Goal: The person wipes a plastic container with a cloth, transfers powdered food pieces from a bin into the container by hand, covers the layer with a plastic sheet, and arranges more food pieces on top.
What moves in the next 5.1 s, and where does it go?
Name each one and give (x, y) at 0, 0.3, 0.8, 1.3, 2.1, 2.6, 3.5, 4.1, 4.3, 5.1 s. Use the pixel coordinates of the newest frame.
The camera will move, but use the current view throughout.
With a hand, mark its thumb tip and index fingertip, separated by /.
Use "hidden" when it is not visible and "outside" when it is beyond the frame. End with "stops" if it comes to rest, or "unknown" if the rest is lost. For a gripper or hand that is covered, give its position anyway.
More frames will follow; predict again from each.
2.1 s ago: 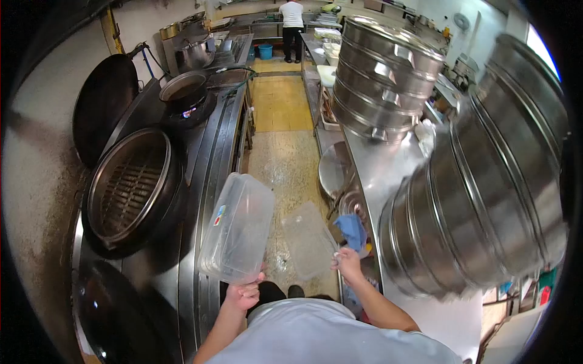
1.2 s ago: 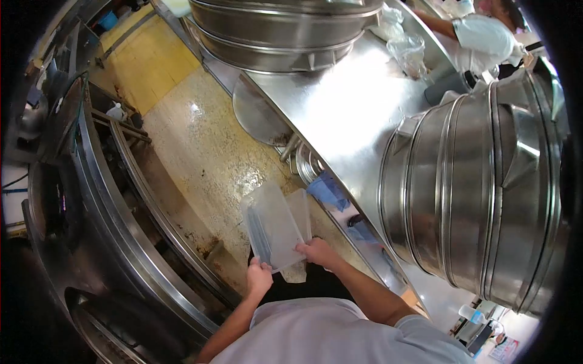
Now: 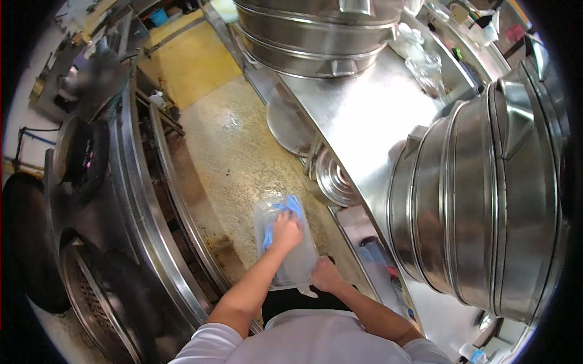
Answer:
clear plastic container: (287, 248) (277, 245) (272, 249) (281, 246) (300, 254) (237, 179) (140, 53) (153, 12) (153, 8) outside
clear plastic lid: hidden hidden hidden hidden (304, 267) (234, 162) (167, 32) outside outside outside
blue cloth: (284, 215) (277, 206) (278, 236) (235, 221) (330, 189) (309, 170) hidden hidden hidden hidden
left hand: (300, 224)/(294, 217) (272, 220)/(272, 214) (279, 255)/(284, 252) (247, 233)/(244, 230) (327, 195)/(325, 190) (197, 184)/(194, 186) (126, 59)/(127, 60) (140, 13)/(143, 15) (142, 8)/(144, 10) outside
right hand: (312, 274)/(317, 274) (308, 270)/(312, 269) (307, 263)/(310, 262) (319, 265)/(320, 264) (326, 266)/(330, 266) (269, 193)/(273, 195) (175, 29)/(176, 32) outside outside outside

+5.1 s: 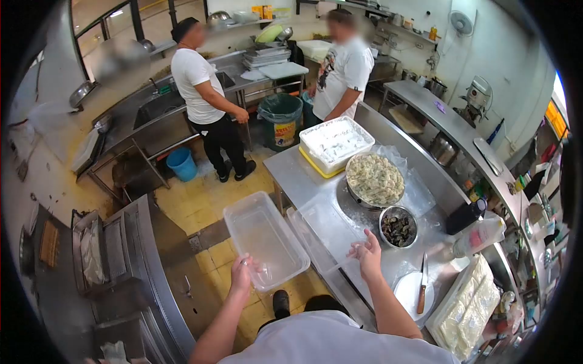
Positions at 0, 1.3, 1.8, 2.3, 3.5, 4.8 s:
clear plastic container: (266, 240) (294, 174) stops
left hand: (248, 258)/(251, 256) (279, 171)/(277, 179) (273, 138)/(276, 142) (289, 133)/(290, 134) (284, 141)/(286, 142) (259, 165)/(256, 166)
right hand: (358, 247)/(366, 230) (327, 169)/(328, 167) (323, 153)/(329, 157) (324, 152)/(328, 158) (340, 148)/(345, 151) (330, 149)/(333, 145)

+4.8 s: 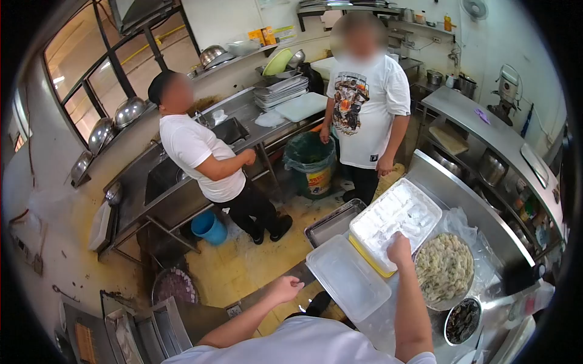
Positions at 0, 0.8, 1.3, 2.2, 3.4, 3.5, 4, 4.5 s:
left hand: (302, 285)/(297, 282) (335, 288)/(336, 284) (330, 273)/(331, 271) (327, 268)/(329, 267) (309, 241)/(312, 240) (309, 239)/(312, 238) (314, 238)/(317, 238) (323, 237)/(326, 237)
right hand: (392, 246)/(395, 238) (379, 242)/(389, 243) (385, 251)/(388, 241) (384, 243)/(392, 241) (344, 241)/(347, 236) (342, 240)/(346, 235) (355, 273)/(356, 271) (354, 258)/(358, 253)

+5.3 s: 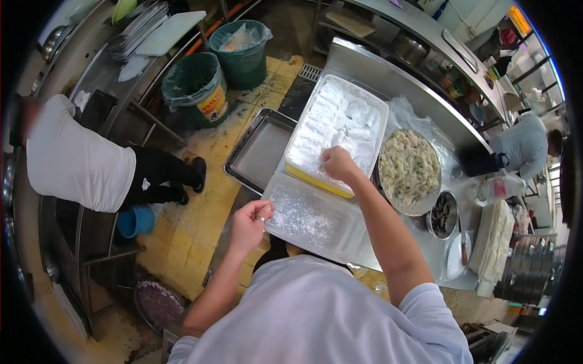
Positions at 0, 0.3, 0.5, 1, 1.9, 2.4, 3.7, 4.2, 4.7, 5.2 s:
left hand: (268, 207)/(271, 203) (263, 206)/(266, 202) (265, 206)/(267, 203) (267, 208)/(270, 204) (270, 204)/(273, 200) (274, 200)/(277, 195) (260, 195)/(261, 191) (255, 195)/(257, 191) (253, 197)/(255, 193) (256, 193)/(257, 189)
right hand: (322, 166)/(323, 163) (319, 184)/(322, 179) (326, 198)/(326, 195) (309, 223)/(310, 219) (338, 212)/(340, 207) (309, 202)/(307, 192) (344, 168)/(347, 158) (333, 161)/(330, 150) (342, 172)/(335, 162) (346, 165)/(344, 153)

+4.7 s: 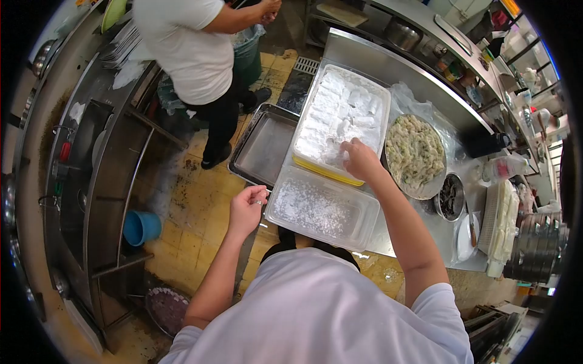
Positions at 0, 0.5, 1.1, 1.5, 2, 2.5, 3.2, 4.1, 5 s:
pair of powdered food rolls: hidden (353, 155) (351, 150) (340, 156) (303, 187) (283, 209) (287, 204) (291, 209) (291, 209)
left hand: (264, 192)/(265, 188) (267, 188)/(268, 184) (261, 187)/(262, 185) (258, 187)/(260, 184) (266, 202)/(264, 201) (270, 206)/(269, 207) (266, 200)/(262, 198) (280, 198)/(277, 193) (283, 198)/(282, 194)
right hand: (350, 160)/(343, 151) (353, 153)/(351, 141) (358, 150)/(355, 139) (338, 163)/(349, 147) (304, 199)/(308, 176) (292, 212)/(284, 200) (293, 200)/(293, 188) (343, 147)/(335, 133) (343, 163)/(345, 158)

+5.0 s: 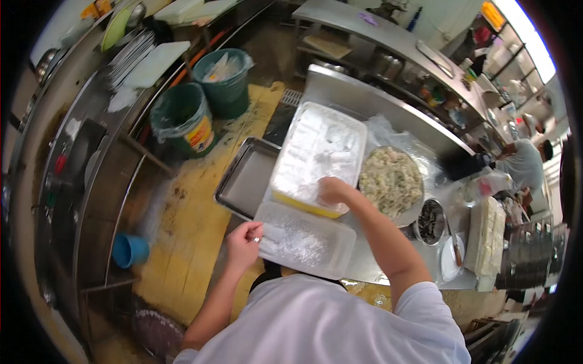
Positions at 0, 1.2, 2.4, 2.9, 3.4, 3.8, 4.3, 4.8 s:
pair of powdered food rolls: hidden (330, 169) (325, 185) (297, 224) (268, 227) (268, 225) (265, 228) (272, 228)
left hand: (261, 229)/(260, 226) (272, 231)/(272, 227) (270, 237)/(276, 231) (263, 240)/(268, 234) (251, 229)/(250, 220) stops
right hand: (320, 197)/(322, 191) (326, 184)/(321, 172) (324, 194)/(324, 181) (300, 224)/(301, 216) (278, 230)/(284, 217) (278, 235)/(282, 222) (272, 235)/(271, 223) (310, 194)/(311, 181)

